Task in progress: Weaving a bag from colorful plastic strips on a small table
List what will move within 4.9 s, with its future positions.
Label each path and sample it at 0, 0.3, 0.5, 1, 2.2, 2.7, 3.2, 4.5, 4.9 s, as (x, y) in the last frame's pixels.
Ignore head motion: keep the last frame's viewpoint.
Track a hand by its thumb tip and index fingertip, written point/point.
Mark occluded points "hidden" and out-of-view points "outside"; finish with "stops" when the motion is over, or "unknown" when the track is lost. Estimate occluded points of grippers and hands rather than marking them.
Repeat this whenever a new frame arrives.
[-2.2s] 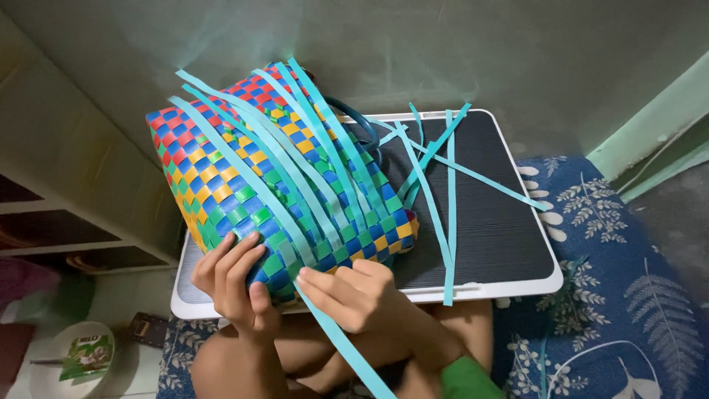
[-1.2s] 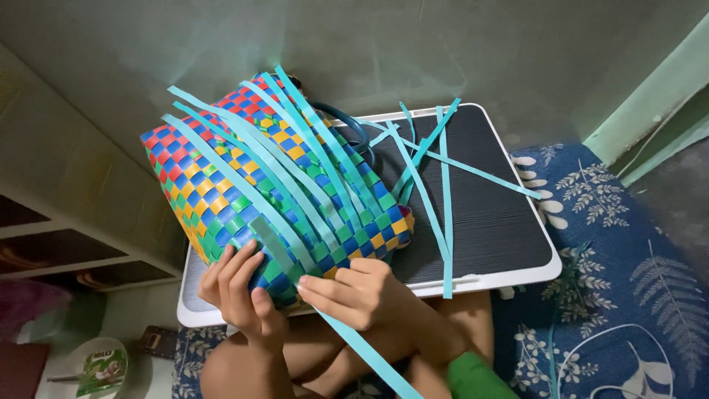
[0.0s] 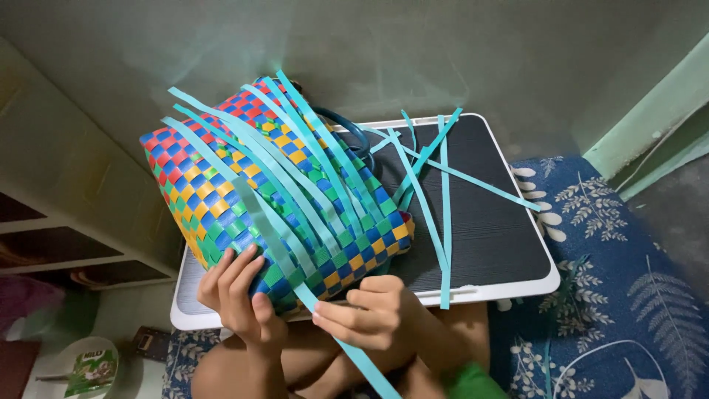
light blue plastic strip: (312, 304) (298, 286) (298, 283) (296, 282) (295, 276) (288, 269) (275, 249) (272, 245) (261, 232)
right hand: (320, 315)/(311, 313) (309, 303)/(304, 295) (328, 318)/(314, 307) (317, 319)/(315, 312) (326, 312)/(308, 293) (316, 302)/(299, 284) (316, 292)/(301, 279) (332, 317)/(310, 290) (317, 296)/(305, 283)

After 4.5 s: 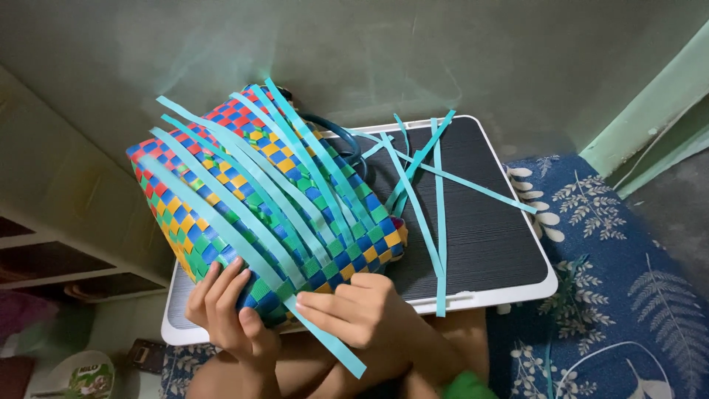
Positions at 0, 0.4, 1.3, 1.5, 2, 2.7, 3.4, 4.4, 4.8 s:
light blue plastic strip: (255, 262) (244, 248) (232, 237) (238, 234) (224, 226) (224, 225) (223, 222) (223, 217) (219, 217)
left hand: (241, 311)/(247, 276) (239, 310)/(246, 275) (241, 310)/(247, 275) (241, 309)/(248, 276) (241, 311)/(247, 276) (243, 310)/(249, 276) (243, 310)/(249, 276) (254, 309)/(252, 274) (256, 324)/(253, 275)
right hand: (318, 335)/(296, 306) (304, 313)/(292, 299) (294, 310)/(287, 301) (301, 319)/(290, 304) (303, 344)/(296, 311) (310, 309)/(297, 300) (290, 314)/(305, 308) (294, 310)/(290, 303) (293, 302)/(291, 295)

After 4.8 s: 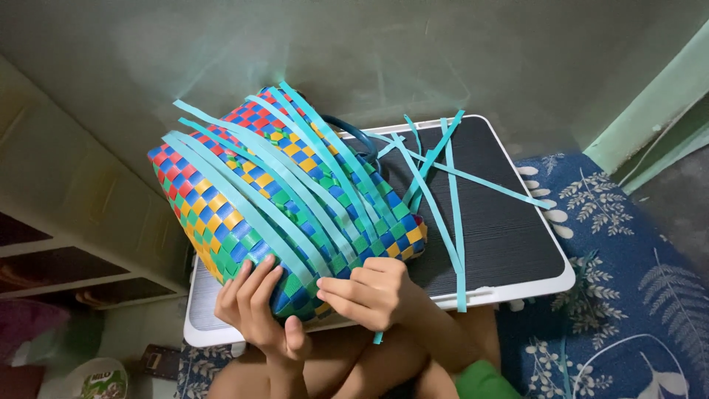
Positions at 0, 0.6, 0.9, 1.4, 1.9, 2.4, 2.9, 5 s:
light blue plastic strip: (432, 204) (432, 204) (432, 204) (441, 212) (480, 146) (257, 315) (297, 357) (427, 379)
left hand: (289, 319)/(281, 272) (280, 309)/(277, 270) (280, 304)/(276, 271) (285, 305)/(280, 272) (282, 313)/(279, 285) (303, 321)/(263, 355) (251, 324)/(252, 300) (311, 310)/(321, 297)
right hand: (323, 297)/(320, 290) (423, 223)/(421, 224) (447, 224)/(458, 212) (443, 222)/(441, 206) (468, 261)/(467, 239) (390, 372)/(361, 355) outside outside/(445, 391)

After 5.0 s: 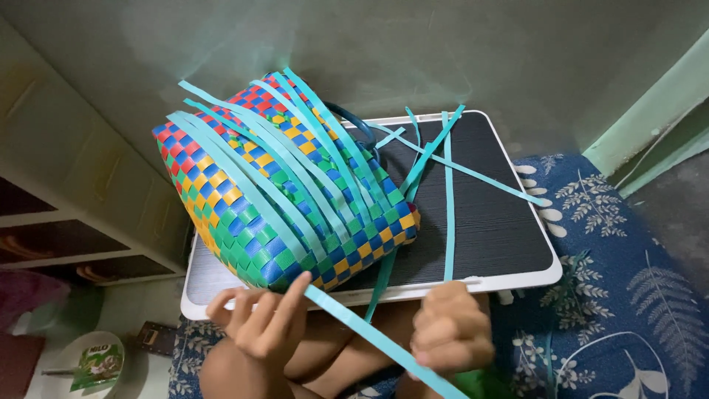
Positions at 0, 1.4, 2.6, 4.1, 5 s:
light blue plastic strip: (393, 349) (397, 220) (356, 319) (345, 336) (347, 351)
left hand: (294, 286)/(304, 275) (397, 311)/(365, 317) (333, 344)/(343, 344) (295, 287)/(271, 253) (277, 297)/(273, 262)
right hand: (416, 375)/(414, 365) (399, 240)/(376, 259) (340, 301)/(366, 348) (312, 303)/(303, 292) (307, 314)/(296, 304)

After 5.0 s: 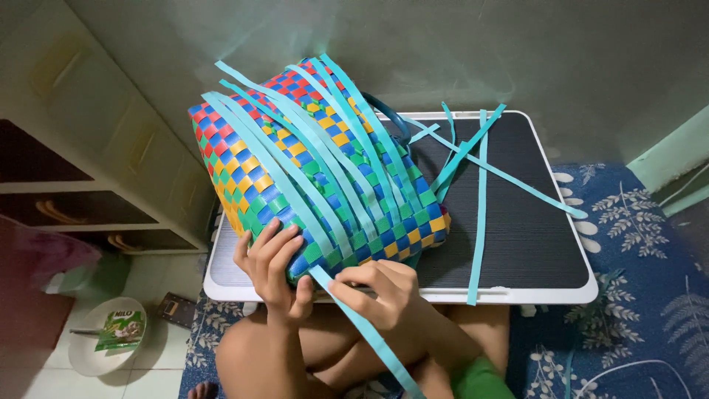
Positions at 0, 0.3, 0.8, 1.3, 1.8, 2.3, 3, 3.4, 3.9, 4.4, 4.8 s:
light blue plastic strip: (373, 338) (363, 339) (352, 328) (363, 324) (370, 324) (361, 312) (347, 313) (348, 319) (358, 310) (363, 318) (365, 324)
left hand: (303, 276)/(301, 241) (298, 278)/(301, 241) (300, 274)/(298, 239) (308, 276)/(302, 240) (312, 279)/(301, 236) (313, 278)/(305, 237) (306, 274)/(303, 242) (302, 272)/(287, 246) (317, 278)/(291, 245) (318, 278)/(298, 245) (318, 277)/(298, 245)
right hand: (335, 296)/(324, 285) (313, 287)/(314, 277) (316, 282)/(319, 271) (337, 271)/(322, 267) (342, 255)/(306, 259) (342, 251)/(308, 255) (330, 273)/(316, 261) (318, 280)/(313, 268) (323, 275)/(314, 262) (332, 285)/(330, 264) (329, 283)/(324, 267)

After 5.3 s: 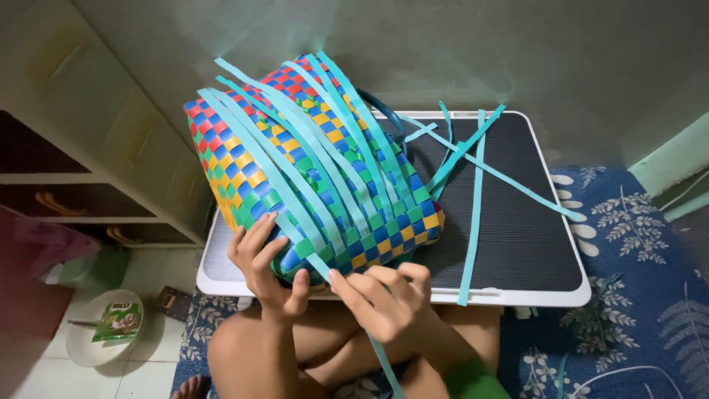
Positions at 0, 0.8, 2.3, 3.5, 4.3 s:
left hand: (299, 269)/(286, 242) (299, 272)/(287, 243) (301, 270)/(275, 244) (290, 277)/(270, 251) (264, 270)/(247, 262)
right hand: (327, 282)/(329, 271) (334, 282)/(335, 267) (343, 311)/(345, 291) (317, 281)/(311, 268) (329, 283)/(324, 276)

